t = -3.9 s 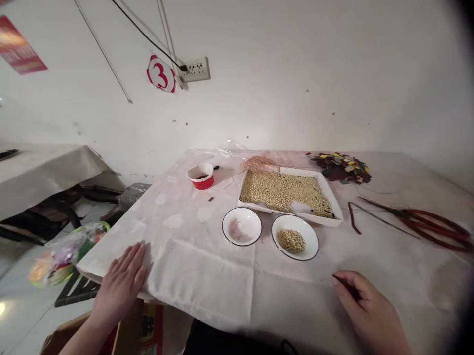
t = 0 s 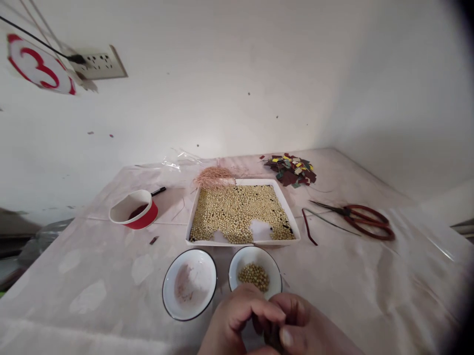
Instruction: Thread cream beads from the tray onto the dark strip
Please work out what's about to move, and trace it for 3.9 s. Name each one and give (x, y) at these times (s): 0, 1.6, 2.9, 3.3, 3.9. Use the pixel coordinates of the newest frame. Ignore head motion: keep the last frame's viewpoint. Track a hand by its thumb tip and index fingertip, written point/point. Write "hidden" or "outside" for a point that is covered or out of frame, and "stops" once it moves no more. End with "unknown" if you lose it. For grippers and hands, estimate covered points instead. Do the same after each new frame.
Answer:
right hand: (284, 342)/(276, 333) (256, 234)/(253, 235) unknown

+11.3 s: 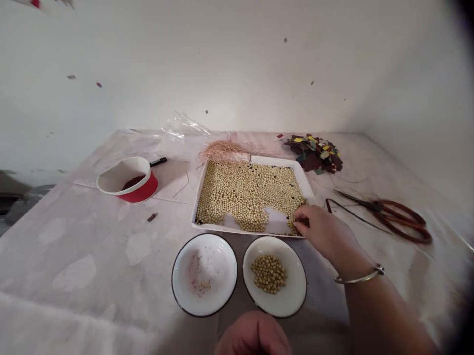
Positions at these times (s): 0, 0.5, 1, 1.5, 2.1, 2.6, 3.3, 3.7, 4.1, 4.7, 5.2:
small dark strip: hidden hidden (282, 311) (275, 280) (268, 253) (265, 256) (266, 255) (263, 250) (266, 252) (274, 258) (275, 260)
right hand: (298, 222)/(295, 219) (295, 222)/(295, 221) (293, 223)/(293, 223) (288, 220)/(291, 219) (298, 240)/(297, 245) (274, 254)/(275, 261) (279, 248)/(278, 253) (296, 225)/(291, 225) (293, 224)/(289, 225) (287, 223)/(286, 226) (288, 247)/(289, 254)

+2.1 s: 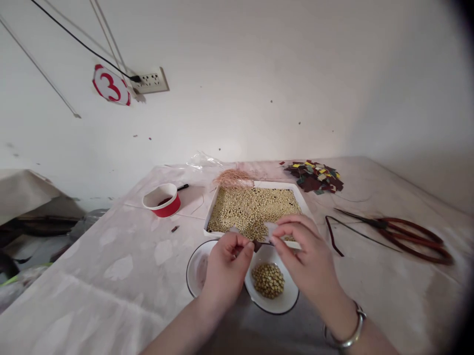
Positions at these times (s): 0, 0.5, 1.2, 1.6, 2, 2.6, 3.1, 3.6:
right hand: (277, 234)/(276, 237) (261, 246)/(260, 249) (265, 242)/(264, 246) (285, 231)/(282, 231) (291, 236)/(288, 237) (287, 236)/(286, 238) (273, 242)/(273, 247) (265, 247)/(264, 254)

